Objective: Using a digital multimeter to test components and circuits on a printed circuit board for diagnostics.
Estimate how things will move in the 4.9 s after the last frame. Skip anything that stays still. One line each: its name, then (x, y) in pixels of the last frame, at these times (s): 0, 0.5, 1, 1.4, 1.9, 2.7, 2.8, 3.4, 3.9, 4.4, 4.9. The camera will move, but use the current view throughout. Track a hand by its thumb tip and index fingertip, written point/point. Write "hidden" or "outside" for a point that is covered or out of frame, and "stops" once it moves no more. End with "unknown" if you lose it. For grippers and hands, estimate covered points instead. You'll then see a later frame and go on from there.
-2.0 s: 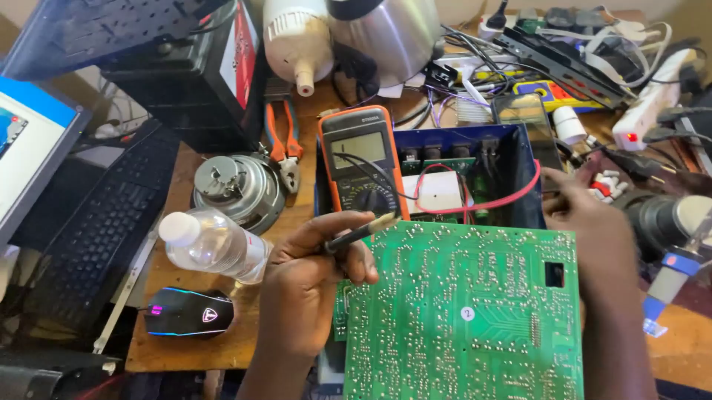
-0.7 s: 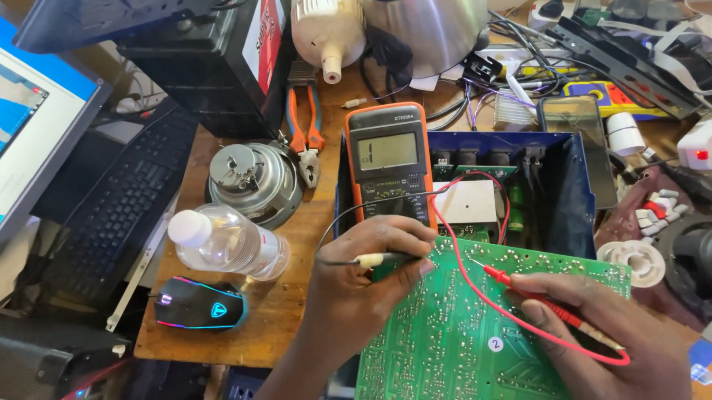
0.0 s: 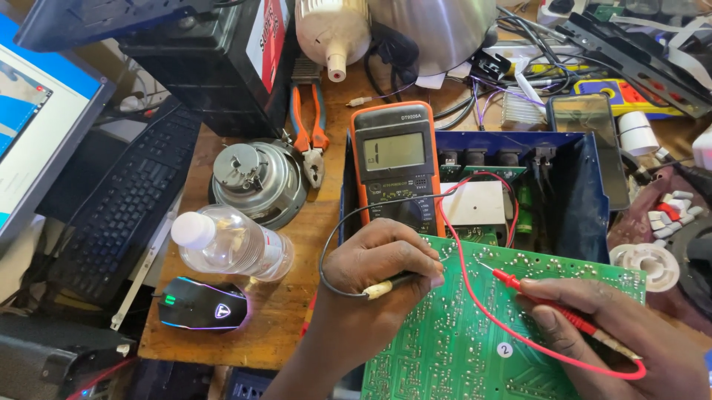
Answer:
right hand: (541, 306)/(521, 283) (544, 308)/(524, 283) (546, 313)/(522, 283) (544, 313)/(520, 287) (545, 309)/(526, 284) (546, 315)/(523, 282) (546, 315)/(523, 282) (548, 321)/(522, 281) (548, 322)/(521, 283) (545, 322)/(516, 274) (533, 312)/(514, 284)

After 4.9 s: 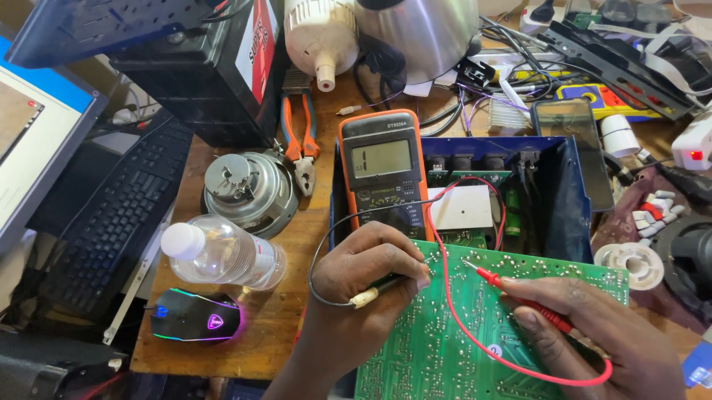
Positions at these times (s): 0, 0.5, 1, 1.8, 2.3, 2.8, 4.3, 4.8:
red multimeter probe: (536, 307) (572, 319) (570, 312) (604, 319) (604, 318) (604, 317) (608, 333) (602, 333)
right hand: (519, 314)/(500, 287) (559, 307)/(539, 303) (550, 301)/(538, 295) (593, 303)/(576, 304) (592, 306)/(577, 302) (592, 308)/(572, 299) (581, 315)/(580, 307) (582, 319)/(571, 312)

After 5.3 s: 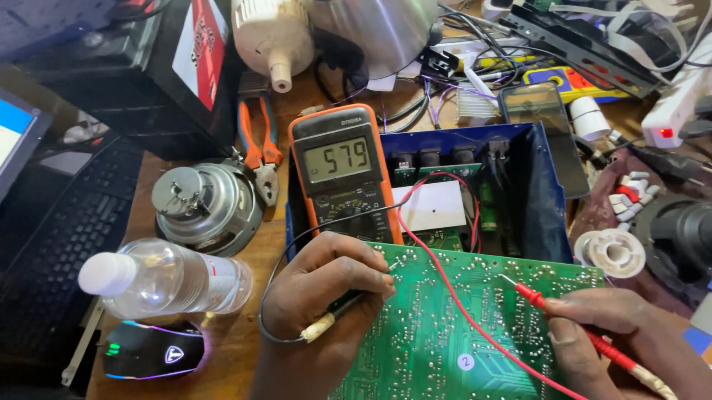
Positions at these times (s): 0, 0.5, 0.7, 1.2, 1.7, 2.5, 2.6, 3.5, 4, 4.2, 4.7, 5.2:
red multimeter probe: (578, 329) (579, 332) (609, 344) (625, 329) (614, 333) (609, 332) (610, 333) (637, 337) (625, 346) (624, 343) (619, 338) (617, 338)
right hand: (562, 312)/(547, 308) (555, 320)/(547, 312) (600, 322)/(593, 314) (597, 308)/(596, 299) (583, 309)/(582, 301) (582, 310)/(579, 301) (582, 311)/(579, 303) (608, 318)/(601, 300) (599, 321)/(607, 323) (598, 322)/(612, 322) (590, 316)/(601, 319) (586, 317)/(597, 318)

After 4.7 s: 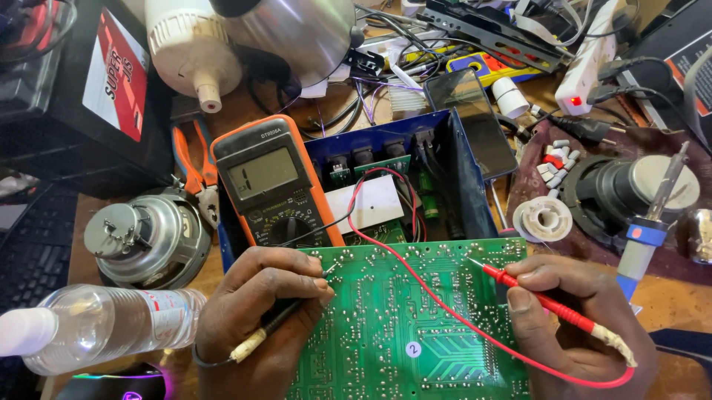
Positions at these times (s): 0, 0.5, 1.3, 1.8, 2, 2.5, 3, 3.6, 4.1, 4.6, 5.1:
red multimeter probe: (544, 300) (542, 300) (542, 301) (574, 294) (575, 287) (563, 314) (556, 306) (556, 306) (556, 308) (556, 306) (563, 310)
right hand: (518, 283)/(528, 285) (515, 285)/(525, 285) (514, 287)/(523, 287) (573, 285)/(545, 255) (564, 279)/(544, 250) (522, 291)/(534, 288) (520, 285)/(536, 285) (519, 283)/(534, 286) (517, 287)/(531, 290) (516, 286)/(530, 290) (525, 287)/(542, 292)

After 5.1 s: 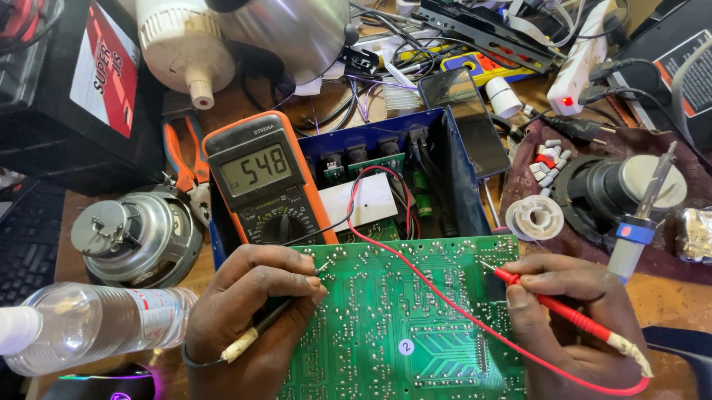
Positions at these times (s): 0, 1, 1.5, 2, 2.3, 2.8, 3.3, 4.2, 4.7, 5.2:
red multimeter probe: (553, 306) (548, 306) (549, 305) (553, 332) (558, 349) (565, 352) (569, 353) (570, 342) (571, 342) (574, 335)
right hand: (516, 283)/(533, 289) (513, 283)/(526, 290) (511, 285)/(525, 289) (512, 314)/(525, 313) (517, 330)/(528, 327) (526, 337)/(536, 332) (528, 342)/(541, 330) (524, 318)/(548, 317) (525, 317)/(548, 322) (529, 318)/(554, 317)

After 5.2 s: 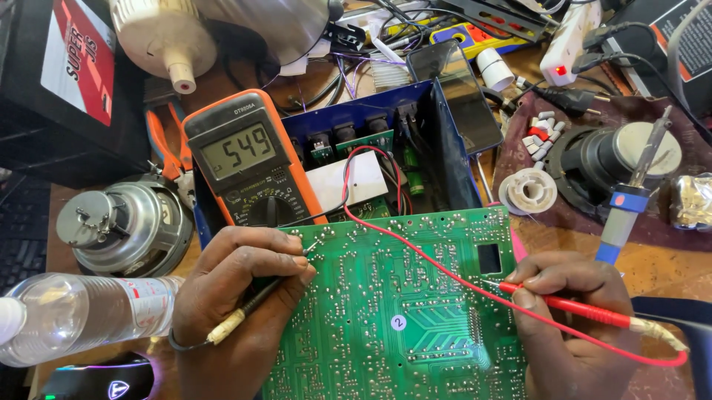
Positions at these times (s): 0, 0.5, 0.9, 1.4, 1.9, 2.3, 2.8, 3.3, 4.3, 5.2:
red multimeter probe: (565, 304) (572, 303) (573, 301) (569, 310) (565, 321) (560, 325) (555, 323) (556, 321) stops
right hand: (520, 291)/(545, 288) (529, 290)/(556, 283) (536, 294)/(553, 283) (525, 302)/(552, 292) (513, 308)/(540, 305) (512, 315)/(531, 311) (506, 314)/(523, 312) (505, 313)/(526, 309) stops

